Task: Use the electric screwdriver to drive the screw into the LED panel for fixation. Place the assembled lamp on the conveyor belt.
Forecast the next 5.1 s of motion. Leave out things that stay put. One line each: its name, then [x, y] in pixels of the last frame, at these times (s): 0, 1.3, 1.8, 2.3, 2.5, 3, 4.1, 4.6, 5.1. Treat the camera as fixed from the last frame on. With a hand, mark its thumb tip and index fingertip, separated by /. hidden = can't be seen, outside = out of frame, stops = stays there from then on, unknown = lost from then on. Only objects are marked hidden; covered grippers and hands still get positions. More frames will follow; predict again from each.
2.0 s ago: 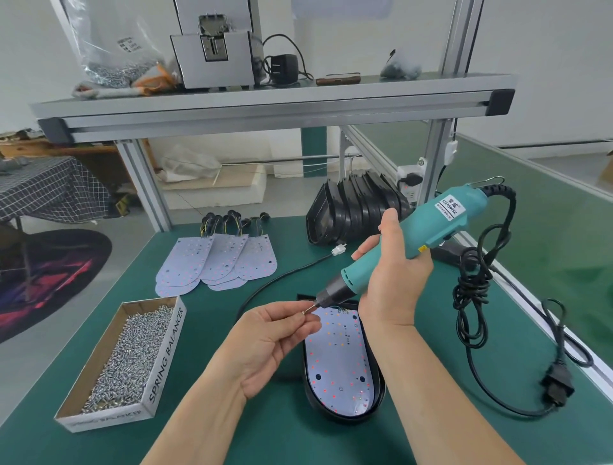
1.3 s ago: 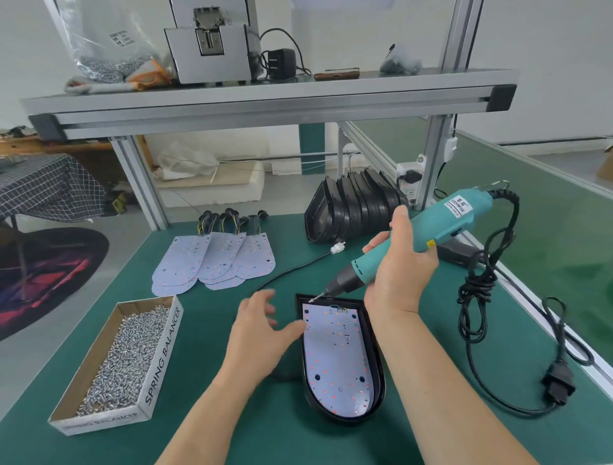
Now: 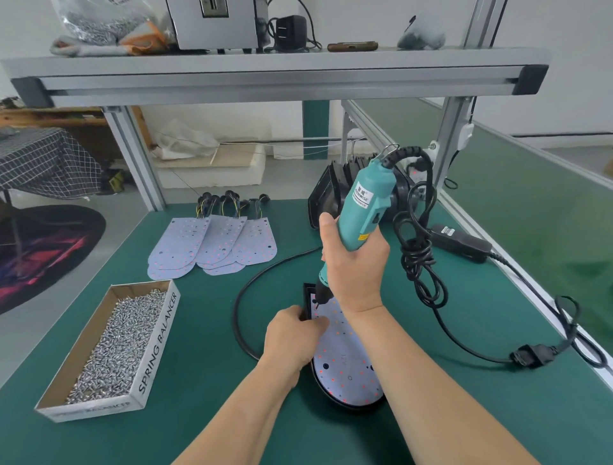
teal electric screwdriver: [356, 225] [415, 283] [415, 282] [431, 290] stops
assembled LED lamp with cable: [345, 353] [311, 329] [297, 323] [321, 330] [347, 319] [315, 271] [557, 236] hidden hidden
left hand: [321, 320]/[308, 327] [282, 306]/[274, 319] [265, 304]/[255, 320] [299, 290]/[300, 290] [321, 288]/[322, 282] [289, 266]/[279, 254] [305, 308]/[316, 304] unknown
right hand: [327, 213]/[339, 236] [402, 272]/[423, 271] [408, 279]/[417, 273] [401, 278]/[402, 233] [379, 267]/[379, 211] [330, 286]/[331, 268] [545, 262]/[550, 247] unknown

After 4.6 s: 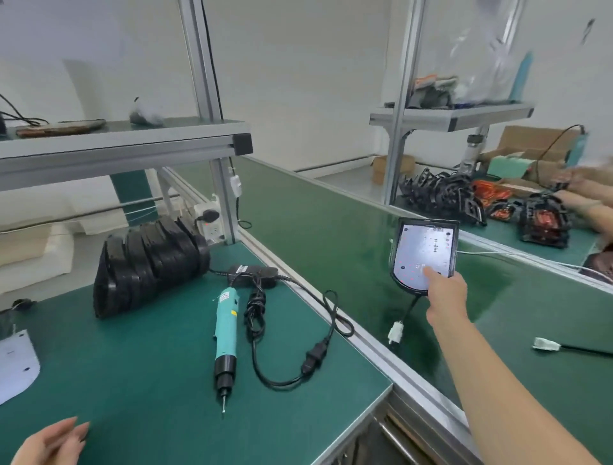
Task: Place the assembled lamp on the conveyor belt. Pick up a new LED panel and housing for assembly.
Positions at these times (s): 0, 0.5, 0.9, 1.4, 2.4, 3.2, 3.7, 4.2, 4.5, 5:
black plastic lamp housing: [110, 281] [110, 281] [110, 281] [110, 281] [110, 281] [105, 279] [82, 338] [89, 401] [86, 400] [79, 401]

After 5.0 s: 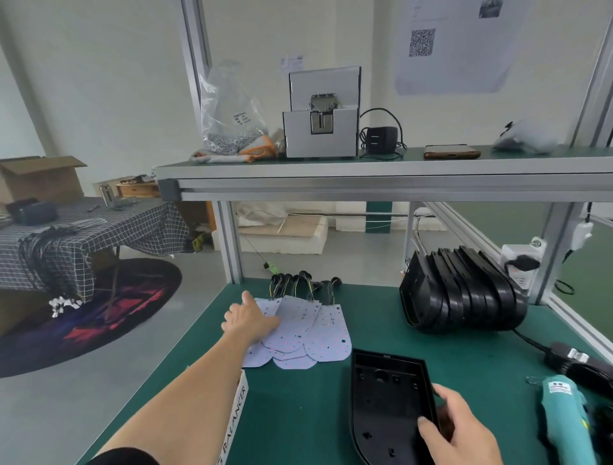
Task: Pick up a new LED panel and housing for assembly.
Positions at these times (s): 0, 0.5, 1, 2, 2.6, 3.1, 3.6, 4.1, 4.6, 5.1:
black plastic lamp housing: [392, 409] [392, 416] [390, 433] [403, 458] [403, 458] [426, 456] [442, 460] [370, 403] [340, 407] [400, 455]
white LED panel with cable: [257, 326] [265, 307] [315, 361] [338, 393] [348, 424] [370, 444] [356, 442] [314, 405] [267, 406] [313, 454]
left hand: [275, 323]/[246, 298] [289, 310]/[250, 266] [374, 399]/[263, 265] [324, 372]/[334, 369] [335, 404]/[354, 404] [357, 398]/[367, 384] [339, 373]/[365, 369] [305, 359]/[340, 364] [254, 353]/[282, 347] [295, 382]/[325, 372]
right hand: [413, 418]/[421, 383] [422, 417]/[426, 386] [424, 436]/[428, 394] [472, 352]/[467, 370] [449, 370]/[446, 386] [435, 345]/[440, 364] [465, 339]/[421, 326] [418, 398]/[398, 405] [541, 414]/[529, 393] [432, 351]/[412, 326]

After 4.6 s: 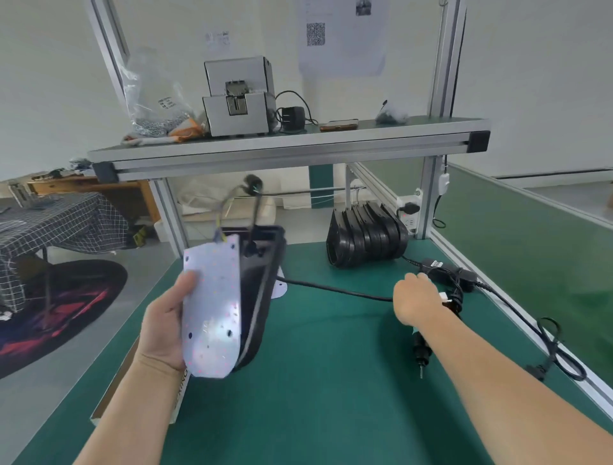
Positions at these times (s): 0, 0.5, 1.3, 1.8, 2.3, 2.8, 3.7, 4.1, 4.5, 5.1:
black plastic lamp housing: [258, 292] [300, 318] [320, 346] [327, 339] [335, 339] [322, 315] [302, 328] [306, 352] [309, 362] [310, 370]
white LED panel with cable: [212, 307] [248, 334] [270, 354] [274, 351] [288, 345] [277, 327] [301, 328] [306, 352] [307, 363] [309, 370]
left hand: [197, 274]/[219, 271] [232, 294]/[253, 285] [270, 314]/[284, 312] [273, 311]/[290, 309] [289, 309]/[302, 304] [267, 295]/[278, 288] [277, 298]/[277, 276] [283, 307]/[291, 295] [290, 311]/[294, 297] [294, 313]/[297, 296]
right hand: [405, 298]/[402, 289] [313, 252]/[302, 240] [310, 289]/[316, 281] [315, 290]/[312, 288] [327, 282]/[320, 277] [330, 266]/[328, 253] [349, 257]/[338, 250] [317, 319]/[308, 321] [320, 333]/[333, 333] [324, 339]/[328, 344]

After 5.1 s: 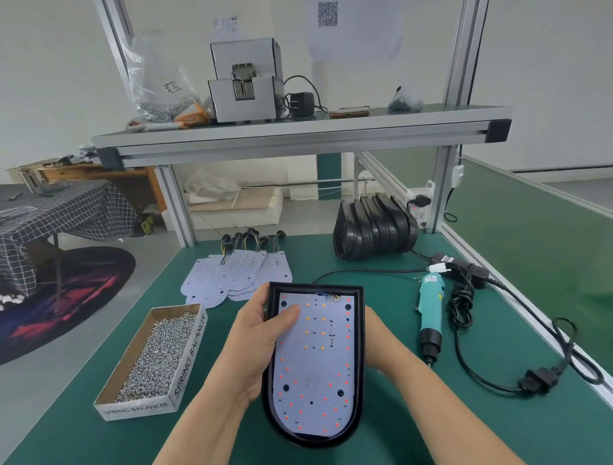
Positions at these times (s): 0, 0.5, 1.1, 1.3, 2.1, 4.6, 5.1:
black plastic lamp housing: [314, 364] [304, 340] [305, 343] [287, 348] [305, 371] hidden hidden
white LED panel with cable: [313, 364] [303, 338] [307, 350] hidden hidden hidden hidden
left hand: [299, 306]/[302, 289] [291, 307]/[289, 291] [270, 321]/[299, 309] [253, 320]/[271, 312] [271, 353]/[279, 290] unknown
right hand: [329, 333]/[334, 338] [322, 300]/[326, 298] [310, 331]/[286, 307] [317, 296]/[313, 299] [271, 322]/[283, 330] [296, 269]/[287, 250] [301, 267]/[298, 242]

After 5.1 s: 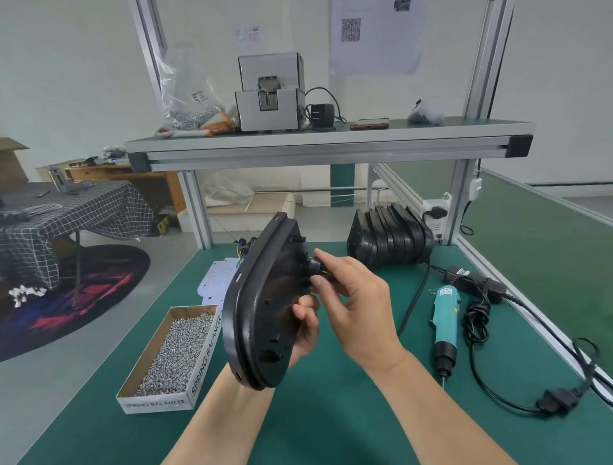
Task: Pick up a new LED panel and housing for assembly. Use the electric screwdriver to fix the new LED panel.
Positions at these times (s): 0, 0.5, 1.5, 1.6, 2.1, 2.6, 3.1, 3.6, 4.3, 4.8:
teal electric screwdriver: [446, 328] [446, 328] [446, 328] [446, 328] [446, 328] [446, 328] [446, 328] [446, 328] [454, 309] [429, 264]
black plastic lamp housing: hidden [309, 318] [336, 360] [331, 357] [330, 355] [331, 355] [330, 353] [333, 355] [327, 351] [327, 351]
white LED panel with cable: hidden [302, 326] [336, 362] [330, 357] [330, 356] [332, 356] [330, 355] [336, 359] [332, 355] [332, 355]
right hand: [320, 275]/[318, 250] [324, 292]/[314, 280] [339, 325]/[332, 318] [337, 333]/[339, 323] [344, 346]/[352, 342] [343, 346]/[352, 340] [344, 346]/[351, 339] [346, 344]/[358, 344] [436, 311]/[442, 313] [401, 256]/[412, 248]

